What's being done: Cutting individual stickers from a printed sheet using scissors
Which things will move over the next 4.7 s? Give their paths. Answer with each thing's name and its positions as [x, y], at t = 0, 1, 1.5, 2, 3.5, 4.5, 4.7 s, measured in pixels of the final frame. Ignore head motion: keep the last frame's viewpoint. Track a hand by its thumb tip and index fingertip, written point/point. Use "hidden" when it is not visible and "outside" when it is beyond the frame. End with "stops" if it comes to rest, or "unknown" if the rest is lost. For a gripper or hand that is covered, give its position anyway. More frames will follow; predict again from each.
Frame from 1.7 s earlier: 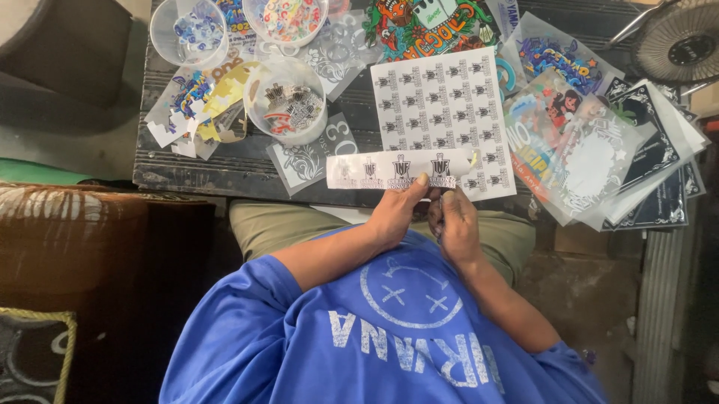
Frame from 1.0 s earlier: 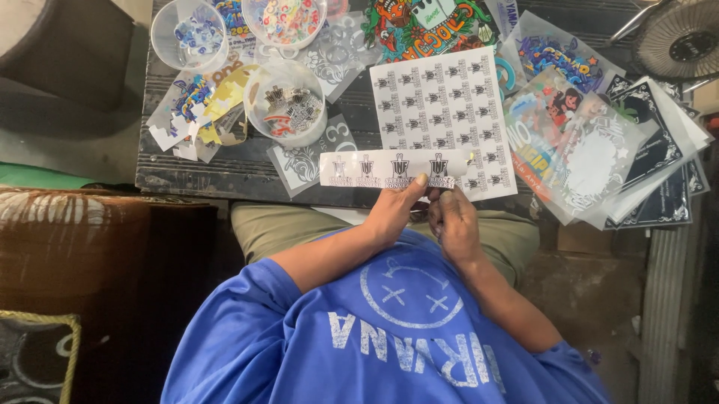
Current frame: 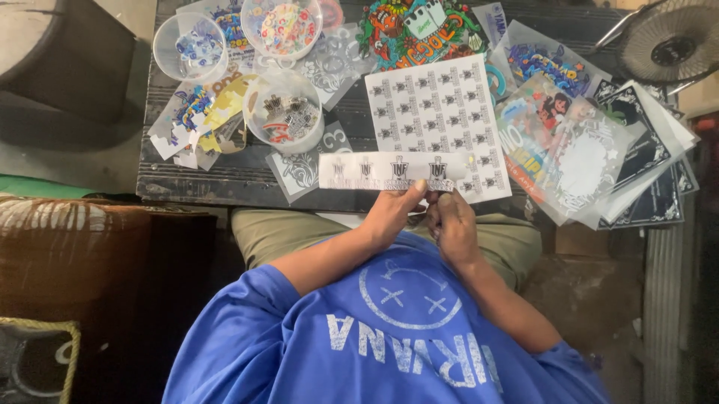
strip of printed logo stickers: [395, 172] [420, 193] [431, 191] [446, 192] [443, 188] [417, 193] [417, 193]
left hand: [431, 182]/[434, 197] [430, 179]/[429, 168] [432, 177]/[430, 178] [454, 160]/[453, 171] [442, 167]/[444, 172] [427, 171]/[436, 170] [424, 172]/[435, 170]
right hand: [447, 194]/[429, 202] [445, 202]/[429, 211] [447, 195]/[435, 220] [467, 172]/[446, 186] [465, 184]/[449, 192] [452, 190]/[439, 210] [450, 192]/[437, 208]

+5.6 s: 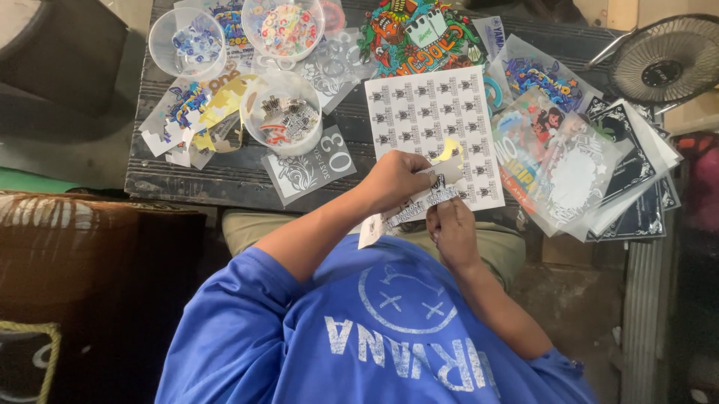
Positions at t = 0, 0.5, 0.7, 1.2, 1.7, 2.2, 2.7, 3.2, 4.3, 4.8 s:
strip of printed logo stickers: [416, 203] [418, 206] [418, 206] [414, 206] [438, 177] [394, 153] [392, 148] [390, 152] stops
small dark snip scissors: hidden hidden hidden [441, 222] [452, 191] [435, 202] [425, 208] stops
left hand: [424, 183]/[432, 180] [425, 185]/[433, 183] [427, 190]/[434, 187] [422, 186]/[429, 185] [431, 214]/[420, 214] [416, 181]/[416, 194] [396, 187]/[393, 202] [399, 189]/[393, 202] [401, 190]/[394, 203] [404, 190]/[400, 202]
right hand: [444, 195]/[432, 223] [445, 199]/[434, 219] [446, 197]/[435, 216] [444, 200]/[435, 221] [454, 192]/[436, 206] [441, 202]/[422, 218] [432, 211]/[415, 221] stops

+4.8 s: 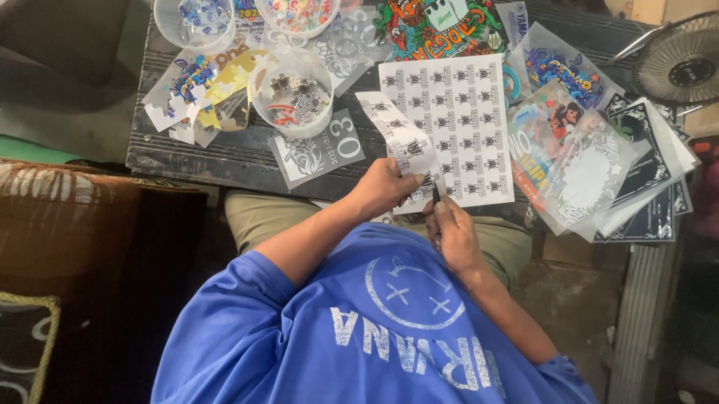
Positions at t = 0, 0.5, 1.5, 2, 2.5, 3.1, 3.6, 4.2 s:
strip of printed logo stickers: [407, 143] [406, 143] [408, 200] [413, 203] [412, 207] [415, 206] [422, 201] [427, 201]
small dark snip scissors: [436, 200] [435, 200] [431, 211] [433, 206] [438, 215] [440, 215] [439, 228] [437, 228]
left hand: [416, 180]/[412, 193] [414, 180]/[411, 194] [415, 178]/[423, 171] [417, 183]/[421, 173] [417, 193]/[421, 185] [420, 193]/[425, 186] [424, 190]/[427, 181] [427, 187]/[426, 179]
right hand: [440, 202]/[423, 213] [440, 203]/[425, 215] [435, 210]/[422, 222] [439, 208]/[430, 229] [442, 209]/[433, 229] [446, 209]/[429, 226] [442, 208]/[423, 218] [437, 207]/[430, 218]

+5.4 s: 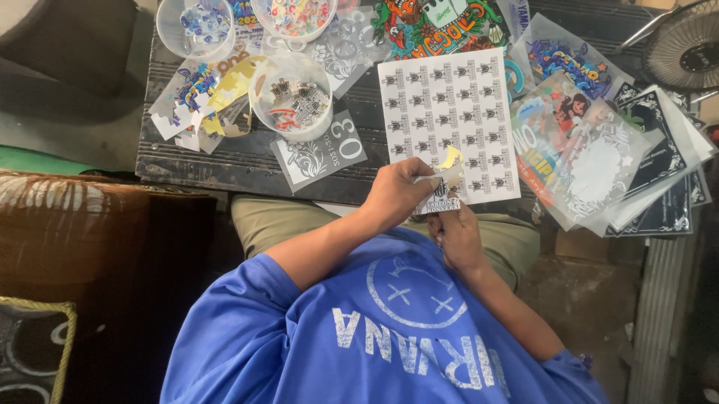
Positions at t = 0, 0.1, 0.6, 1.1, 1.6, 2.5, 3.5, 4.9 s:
strip of printed logo stickers: [439, 194] [439, 194] [436, 199] [426, 199] [423, 172] [393, 159] [397, 158] [411, 150]
small dark snip scissors: [439, 226] [439, 226] [440, 223] [441, 206] [448, 196] [440, 203] [443, 198] [439, 204]
left hand: [431, 184]/[431, 180] [431, 184]/[431, 179] [431, 187]/[432, 180] [429, 178]/[428, 165] [429, 192]/[428, 189] [427, 188]/[422, 187] [430, 184]/[426, 187] [426, 187]/[421, 183]

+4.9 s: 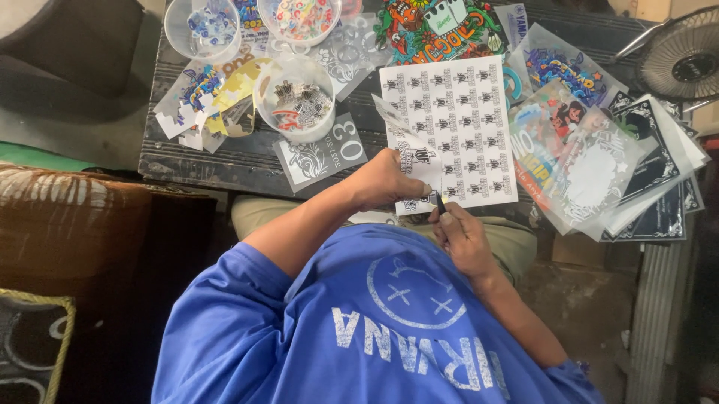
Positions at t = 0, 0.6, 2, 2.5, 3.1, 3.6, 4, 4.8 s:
strip of printed logo stickers: [413, 151] [408, 151] [428, 153] [437, 155] [447, 157] [448, 166] [451, 171] [454, 177]
left hand: [428, 187]/[422, 184] [428, 189]/[421, 199] [423, 189]/[420, 191] [419, 181]/[413, 187] [423, 175]/[425, 168] [421, 177]/[424, 173] [423, 180]/[428, 176] [424, 182]/[434, 174]

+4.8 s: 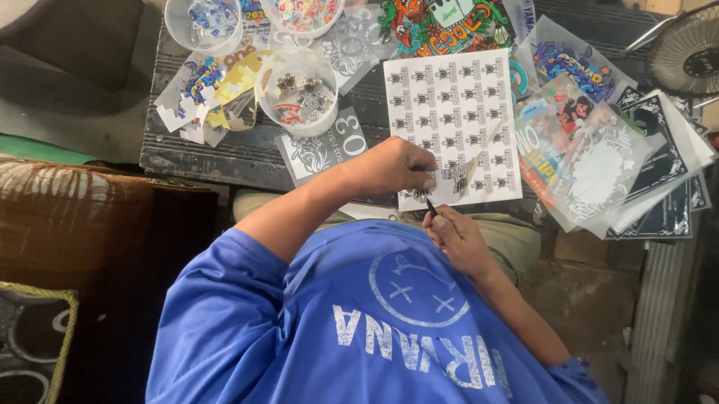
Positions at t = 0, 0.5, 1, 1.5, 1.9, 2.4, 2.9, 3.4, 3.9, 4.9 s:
strip of printed logo stickers: [458, 174] [457, 176] [455, 179] [427, 144] [425, 167] [414, 181] [424, 172] [419, 167] [430, 173] [421, 157]
small dark snip scissors: [431, 209] [431, 209] [430, 209] [438, 199] [454, 186] [444, 191] [455, 178] [452, 178] [459, 183] [456, 206]
left hand: [428, 179]/[437, 171] [427, 179]/[436, 171] [427, 179]/[435, 174] [418, 160]/[418, 152] [427, 186]/[422, 177] [324, 220]/[316, 210] [287, 201]/[282, 206] [290, 212]/[285, 210] [318, 209]/[311, 210] [424, 177]/[421, 171]
right hand: [437, 215]/[424, 228] [435, 215]/[424, 226] [435, 214]/[425, 225] [445, 200]/[425, 209] [438, 190]/[439, 193] [429, 192]/[428, 198] [441, 183]/[441, 202] [436, 180]/[437, 199] [443, 184]/[444, 202] [458, 206]/[437, 205]

